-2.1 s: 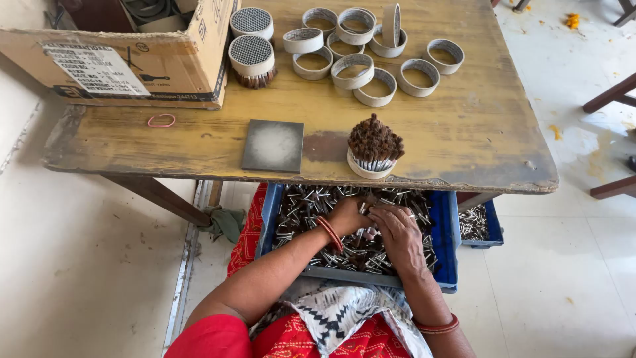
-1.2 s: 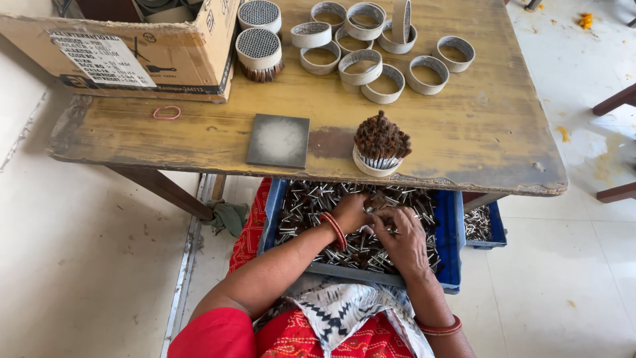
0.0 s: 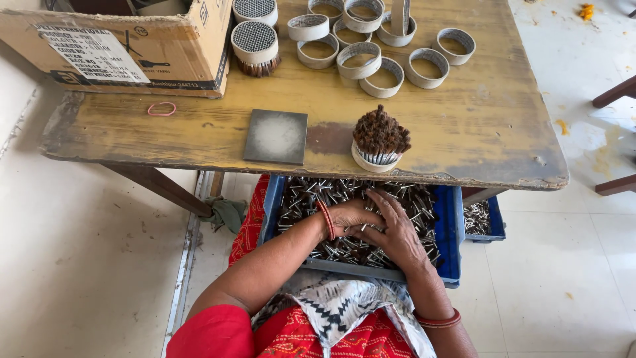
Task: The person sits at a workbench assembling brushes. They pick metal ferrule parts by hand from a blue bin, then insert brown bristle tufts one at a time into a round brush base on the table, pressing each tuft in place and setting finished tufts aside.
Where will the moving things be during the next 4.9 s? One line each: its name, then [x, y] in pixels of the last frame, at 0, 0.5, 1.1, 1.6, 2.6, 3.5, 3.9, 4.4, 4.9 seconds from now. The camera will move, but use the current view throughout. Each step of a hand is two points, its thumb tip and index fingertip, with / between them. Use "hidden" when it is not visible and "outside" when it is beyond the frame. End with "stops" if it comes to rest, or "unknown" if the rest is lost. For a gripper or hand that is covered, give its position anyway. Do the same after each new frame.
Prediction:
first bunch of brown bristle tufts with metal ferrules: [371, 217] [372, 217] [378, 204] [390, 197] [343, 113] [348, 138] hidden hidden hidden
left hand: [382, 224]/[388, 217] [382, 215]/[388, 214] [387, 223]/[387, 197] [391, 215]/[396, 177] [354, 114]/[357, 115] [369, 155]/[354, 93] [391, 183]/[377, 93] [386, 174]/[367, 92] [386, 169]/[364, 89]
right hand: [360, 231]/[371, 191] [356, 233]/[371, 184] [386, 222]/[400, 190] [395, 204]/[394, 185] [394, 132]/[392, 117] [352, 146]/[342, 132] [404, 160]/[398, 150] [386, 157]/[379, 145] [373, 144]/[390, 95]

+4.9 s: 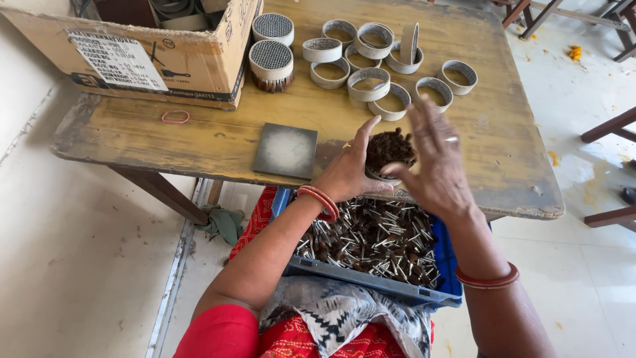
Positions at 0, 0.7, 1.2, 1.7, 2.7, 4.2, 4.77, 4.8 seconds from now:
second bunch of brown bristle tufts with metal ferrules: hidden hidden hidden [384, 240] [386, 229] [380, 230] stops
left hand: [392, 191]/[374, 115] [372, 243]/[375, 195] [382, 250]/[417, 214] [380, 258]/[376, 246] [390, 222]/[391, 233] [389, 209]/[391, 229] [393, 248]/[388, 235] [396, 248]/[388, 237]
right hand: [382, 167]/[399, 123] [477, 220]/[469, 197] [456, 227]/[454, 215] [381, 249]/[389, 216] [406, 237]/[405, 228] [402, 232]/[398, 224] [396, 234]/[391, 226] [398, 233]/[393, 226]

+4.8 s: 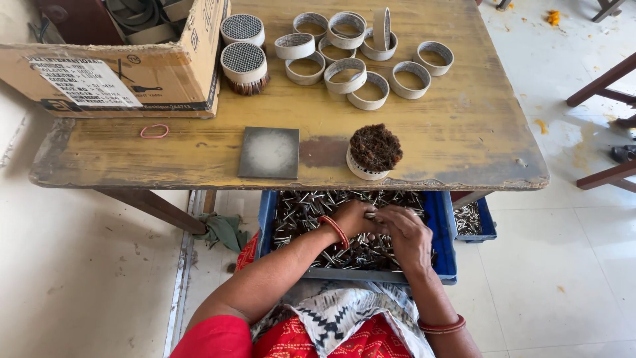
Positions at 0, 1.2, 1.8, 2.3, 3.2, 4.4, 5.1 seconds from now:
left hand: [386, 233]/[379, 223] [386, 228]/[389, 226] [367, 193]/[375, 198] [383, 229]/[388, 220] [376, 229]/[383, 224] [371, 197]/[376, 197] [381, 217]/[383, 214]
right hand: [386, 218]/[380, 212] [359, 239]/[370, 198] [377, 236]/[370, 223] [361, 233]/[382, 193] [352, 238]/[362, 192] [362, 235]/[355, 222] [390, 209]/[393, 200]

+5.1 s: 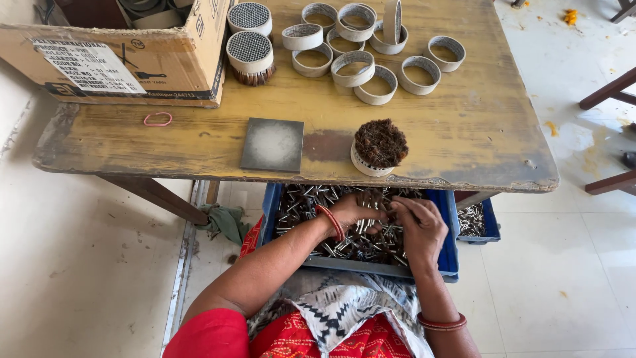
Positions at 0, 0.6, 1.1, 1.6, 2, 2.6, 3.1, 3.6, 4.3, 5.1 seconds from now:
second bunch of brown bristle tufts with metal ferrules: [369, 212] [370, 212] [368, 207] [367, 210] [372, 214] [367, 214] [371, 211] [373, 210] [381, 211] [381, 213]
left hand: [383, 215]/[385, 211] [379, 225]/[382, 208] [379, 204]/[385, 199] [371, 193]/[377, 197] [389, 218]/[395, 213] [378, 200]/[384, 205] [377, 197]/[385, 203] [383, 232]/[390, 213] [387, 234]/[390, 194] [382, 234]/[391, 181]
right hand: [393, 206]/[396, 198] [359, 232]/[371, 189] [386, 211]/[388, 205] [364, 229]/[360, 220] [383, 219]/[393, 199] [363, 232]/[365, 202] [386, 217]/[383, 210] [359, 235]/[375, 192] [388, 209]/[388, 203] [385, 210]/[386, 204]

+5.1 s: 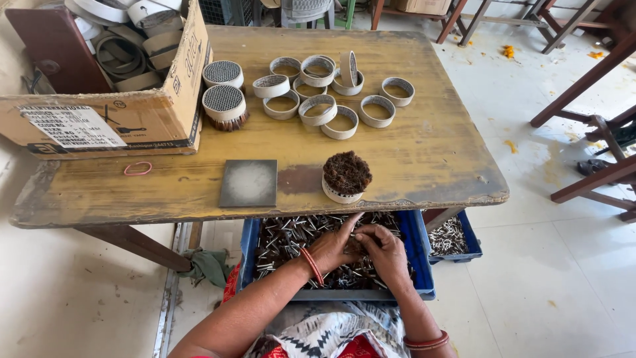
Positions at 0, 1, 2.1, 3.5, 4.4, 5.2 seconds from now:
second bunch of brown bristle tufts with metal ferrules: [356, 240] [354, 243] [345, 239] [350, 232] [409, 195] [351, 159]
left hand: [359, 260]/[360, 209] [366, 257]/[365, 233] [352, 229]/[357, 229] [362, 250]/[362, 230] [408, 191]/[403, 189] [346, 207]/[330, 131]
right hand: [359, 236]/[359, 231] [364, 233]/[366, 225] [346, 250]/[354, 234] [356, 247]/[363, 221] [377, 238]/[376, 233] [350, 204]/[346, 196]

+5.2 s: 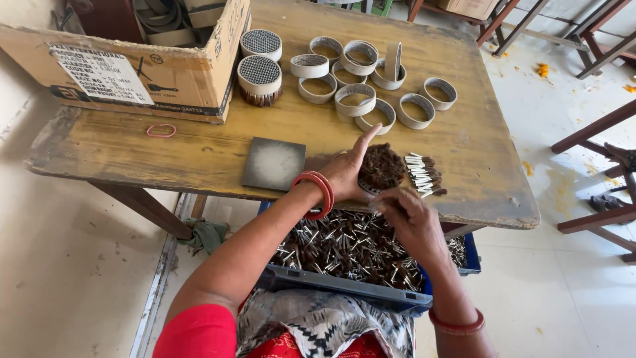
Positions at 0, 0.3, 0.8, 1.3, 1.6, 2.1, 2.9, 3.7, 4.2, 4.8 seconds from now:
small bunch of brown bristle tufts with metal ferrules: hidden hidden hidden hidden hidden [427, 177] [371, 166] [375, 168] [408, 195] [382, 185]
left hand: [375, 207]/[375, 125] [379, 208]/[381, 127] [382, 203]/[381, 126] [385, 192]/[367, 120] [391, 200]/[373, 123] [392, 186]/[366, 117] [371, 177]/[373, 146] [365, 170]/[369, 159] [383, 201]/[372, 121] [384, 202]/[389, 126]
right hand: [383, 206]/[381, 196] [380, 192]/[376, 181] [387, 187]/[381, 175] [360, 205]/[382, 143] [389, 191]/[403, 143] [429, 187]/[428, 173] [388, 176]/[383, 160] [389, 173]/[389, 159] [419, 193]/[403, 188] [399, 189]/[380, 180]

